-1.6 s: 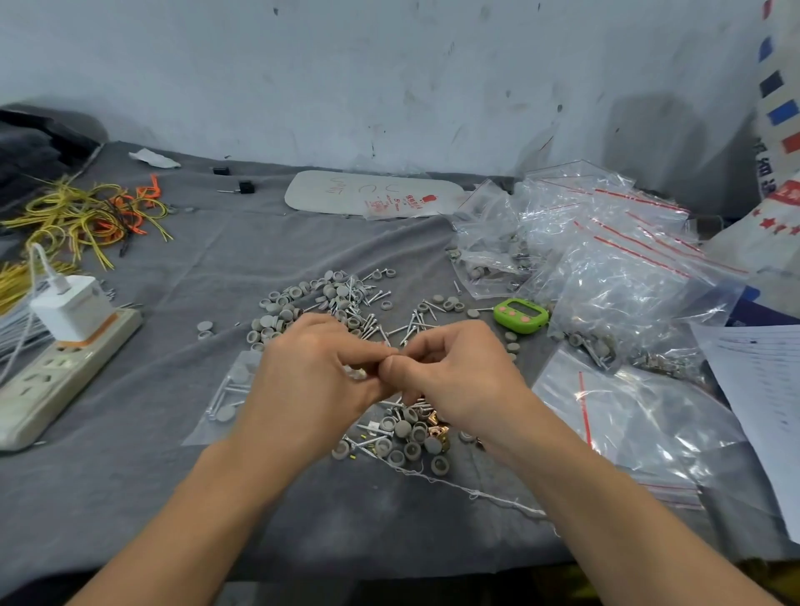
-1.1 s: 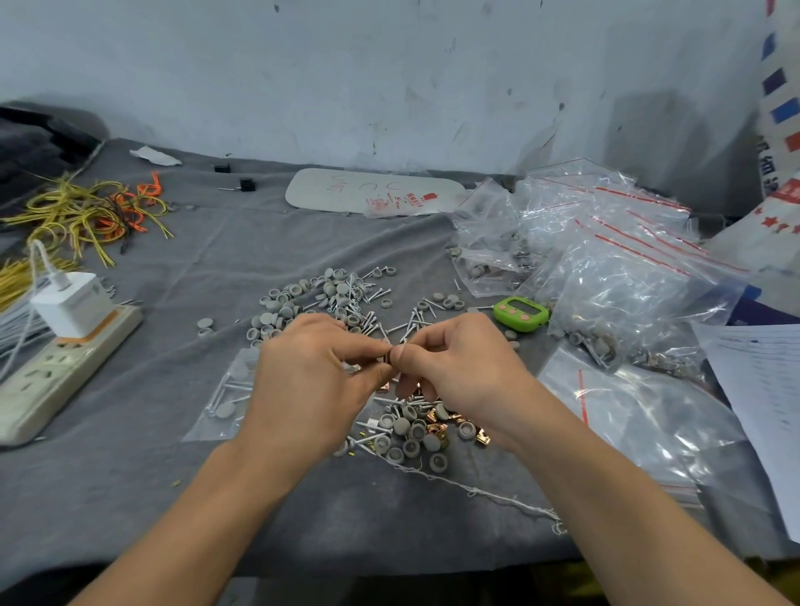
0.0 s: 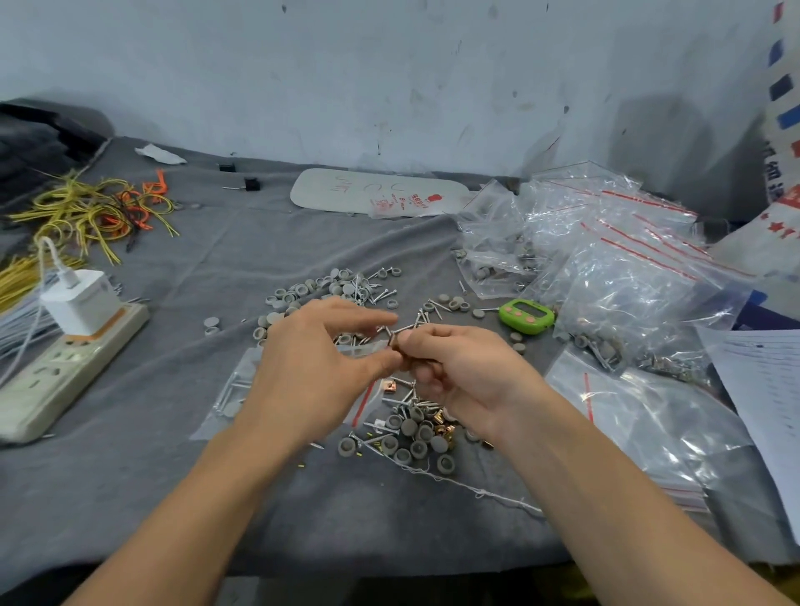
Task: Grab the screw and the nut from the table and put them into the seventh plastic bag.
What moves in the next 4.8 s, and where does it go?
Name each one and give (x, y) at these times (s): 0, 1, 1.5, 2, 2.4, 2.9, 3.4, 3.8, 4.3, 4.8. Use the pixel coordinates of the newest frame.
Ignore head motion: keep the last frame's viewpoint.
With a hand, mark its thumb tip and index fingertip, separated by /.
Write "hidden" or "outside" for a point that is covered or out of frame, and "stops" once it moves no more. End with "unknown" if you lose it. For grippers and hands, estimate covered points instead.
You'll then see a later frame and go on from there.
clear zip bag with hardware: (240, 395) (280, 327) (266, 298) (349, 313) (372, 325) (389, 355) (403, 371) (392, 361) (393, 363) (378, 345)
square brass clip nut: (394, 342) (395, 301) (396, 279) hidden hidden hidden hidden hidden hidden hidden
left hand: (402, 357)/(401, 312) (314, 340)/(290, 219) (295, 298)/(246, 187) (365, 350)/(354, 233) (380, 367)/(384, 258) (391, 391)/(413, 287) (409, 400)/(424, 297) (390, 396)/(414, 290) (391, 399)/(414, 296) (381, 378)/(388, 277)
right hand: (395, 346)/(399, 351) (421, 339)/(395, 335) (395, 297)/(394, 274) (399, 283)/(383, 273) (472, 407)/(461, 407) (483, 430)/(497, 418) (469, 384)/(448, 361) (467, 395)/(450, 390) (439, 397)/(417, 389) (463, 367)/(438, 365)

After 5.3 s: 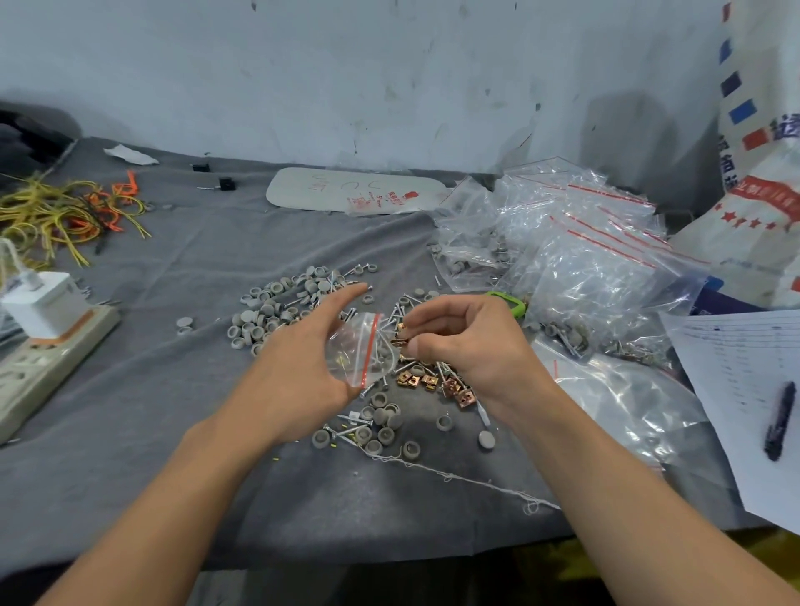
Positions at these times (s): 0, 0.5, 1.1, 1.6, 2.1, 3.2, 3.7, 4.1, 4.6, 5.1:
clear zip bag with hardware: (359, 351) (341, 325) (328, 310) (331, 313) (332, 313) (332, 315) (334, 315) (334, 317) (344, 330) (345, 331)
left hand: (370, 378)/(370, 281) (362, 367)/(348, 267) (338, 350)/(326, 256) (343, 352)/(330, 256) (341, 352)/(329, 259) (343, 357)/(332, 265) (340, 354)/(331, 263) (343, 355)/(334, 265) (354, 367)/(347, 271) (356, 368)/(349, 269)
right hand: (405, 357)/(404, 328) (419, 324)/(392, 306) (413, 368)/(402, 374) (404, 366)/(408, 378) (424, 378)/(416, 374) (392, 291)/(385, 286) (431, 389)/(425, 378) (454, 333)/(433, 333) (482, 382)/(477, 370) (480, 357)/(471, 359)

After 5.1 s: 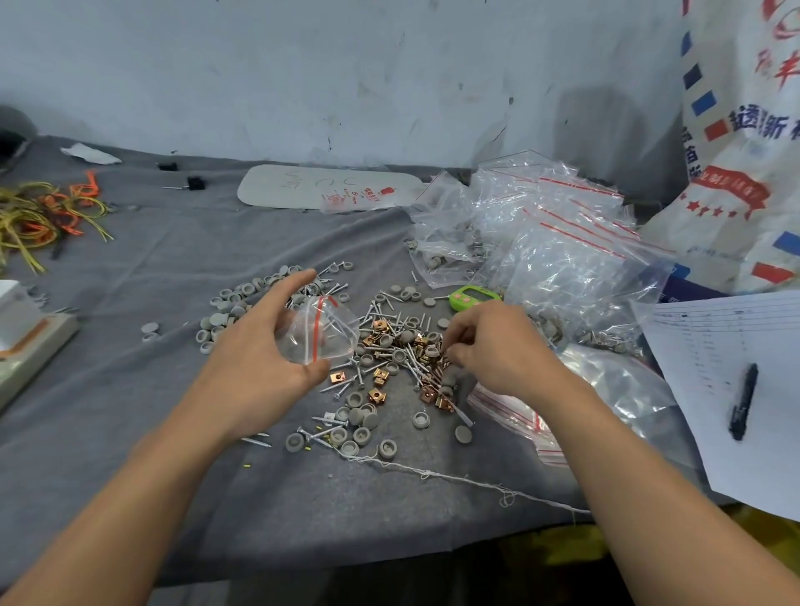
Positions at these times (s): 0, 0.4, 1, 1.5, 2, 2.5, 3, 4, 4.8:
clear zip bag with hardware: (316, 331) (314, 329) (311, 324) (295, 303) (253, 301) (245, 293) (272, 301) (296, 326) (288, 290)
left hand: (329, 369)/(318, 267) (325, 367)/(315, 267) (322, 362)/(308, 263) (304, 336)/(281, 244) (266, 313)/(234, 227) (260, 311)/(232, 222) (283, 331)/(263, 240) (314, 363)/(333, 277) (264, 281)/(285, 271)
right hand: (455, 352)/(446, 355) (472, 361)/(449, 367) (461, 352)/(434, 366) (395, 338)/(365, 324) (353, 336)/(330, 345) (343, 369)/(325, 370) (320, 327)/(316, 311) (304, 339)/(291, 329) (294, 298)/(307, 320)

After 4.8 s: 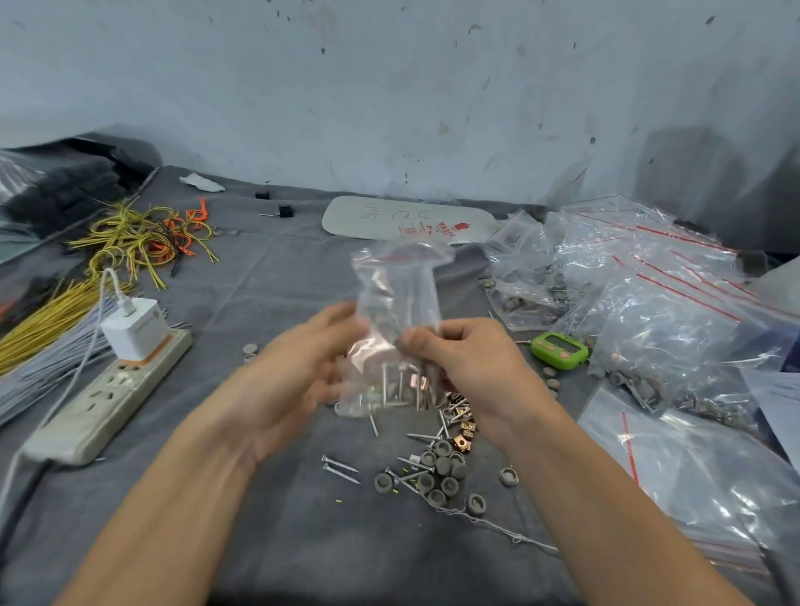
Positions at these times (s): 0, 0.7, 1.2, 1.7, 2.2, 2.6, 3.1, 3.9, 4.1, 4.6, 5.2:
clear zip bag with hardware: (392, 331) (403, 302) (401, 314) (402, 368) (399, 363) (396, 367) (395, 372) (391, 378) (391, 378) (394, 384) (397, 391)
left hand: (380, 325)/(389, 312) (376, 386)/(407, 341) (374, 388)/(410, 348) (387, 352)/(397, 343) (366, 313)/(369, 307) (355, 312)/(362, 320) (353, 319)/(352, 320) (393, 329)/(391, 328) (390, 334)/(386, 334) (405, 337)/(396, 329) (420, 346)/(409, 330)
right hand: (396, 339)/(405, 361) (425, 352)/(420, 345) (440, 343)/(428, 339) (415, 331)/(413, 343) (448, 303)/(448, 306) (444, 306)/(449, 314) (443, 312)/(446, 320) (418, 332)/(413, 327) (412, 332)/(411, 334) (410, 334)/(405, 329) (409, 341)/(410, 339)

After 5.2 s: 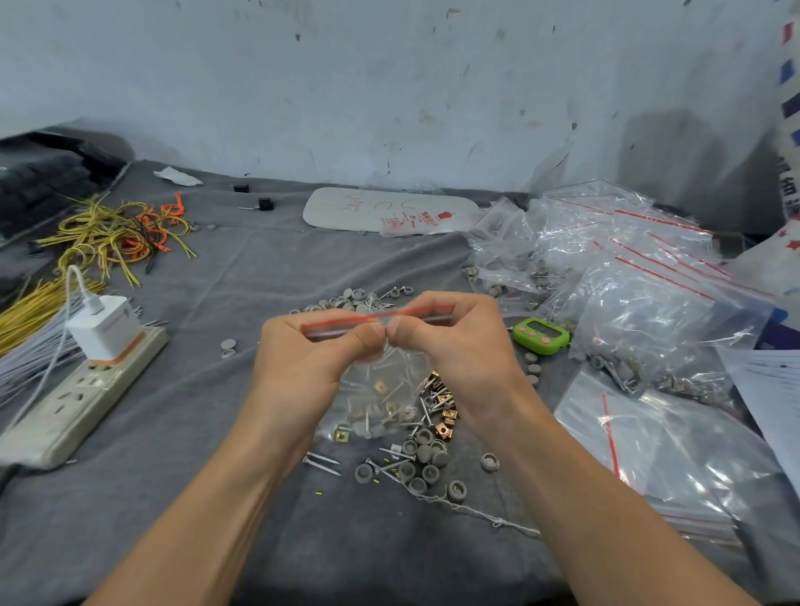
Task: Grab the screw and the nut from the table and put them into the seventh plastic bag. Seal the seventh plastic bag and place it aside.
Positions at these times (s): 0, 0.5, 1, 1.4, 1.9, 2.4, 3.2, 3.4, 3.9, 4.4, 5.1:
clear zip bag with hardware: (372, 381) (366, 369) (368, 365) (365, 374) (363, 364) (363, 364) (366, 378) (367, 379) (400, 307) (663, 279) (626, 283)
pile of filled zip bags: (638, 297) (638, 297) (638, 297) (638, 297) (638, 297) (638, 297) (638, 297) (638, 297) (638, 297) (638, 297) (655, 253)
left hand: (394, 334)/(384, 319) (359, 319)/(360, 316) (341, 311)/(343, 318) (365, 323)/(364, 317) (338, 299)/(348, 318) (329, 299)/(337, 301) (370, 323)/(375, 318) (376, 330)/(376, 317) (414, 377)/(414, 354) (614, 337)/(576, 295) (618, 369)/(625, 305)
right hand: (383, 330)/(383, 328) (400, 312)/(397, 310) (413, 300)/(405, 304) (382, 316)/(386, 322) (406, 302)/(398, 310) (398, 309)/(393, 319) (376, 321)/(372, 324) (376, 324)/(372, 328) (420, 313)/(413, 326) (677, 320)/(673, 321) (631, 324)/(641, 289)

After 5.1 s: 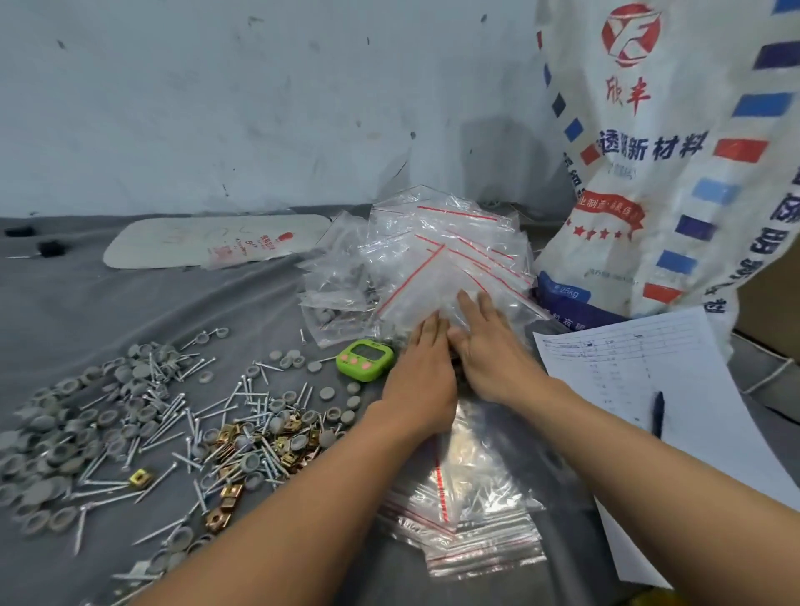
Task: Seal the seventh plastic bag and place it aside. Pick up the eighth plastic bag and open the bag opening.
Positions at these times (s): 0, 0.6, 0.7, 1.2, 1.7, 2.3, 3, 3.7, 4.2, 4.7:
clear zip bag with hardware: (440, 290) (404, 242) (405, 241) (429, 277) (416, 280) stops
clear zip bag with red stripe: (472, 462) (472, 462) (472, 462) (472, 462) (430, 444) (152, 491) (25, 523) outside outside outside
pile of filled zip bags: (456, 256) (445, 236) (446, 235) (446, 250) stops
left hand: (447, 380)/(444, 312) (426, 312)/(419, 254) (416, 307)/(417, 254) (418, 300)/(416, 291) (316, 329)/(337, 295) (140, 503)/(147, 469) (6, 509)/(14, 490) (80, 518)/(57, 523) (28, 493)/(27, 536) (15, 476)/(65, 495)
right hand: (453, 331)/(461, 293) (428, 262)/(431, 239) (427, 261)/(430, 241) (472, 341)/(453, 332) (454, 406)/(449, 426) (217, 397)/(160, 414) (253, 385)/(255, 374) (46, 483)/(16, 518) (56, 445)/(12, 511) (35, 465)/outside

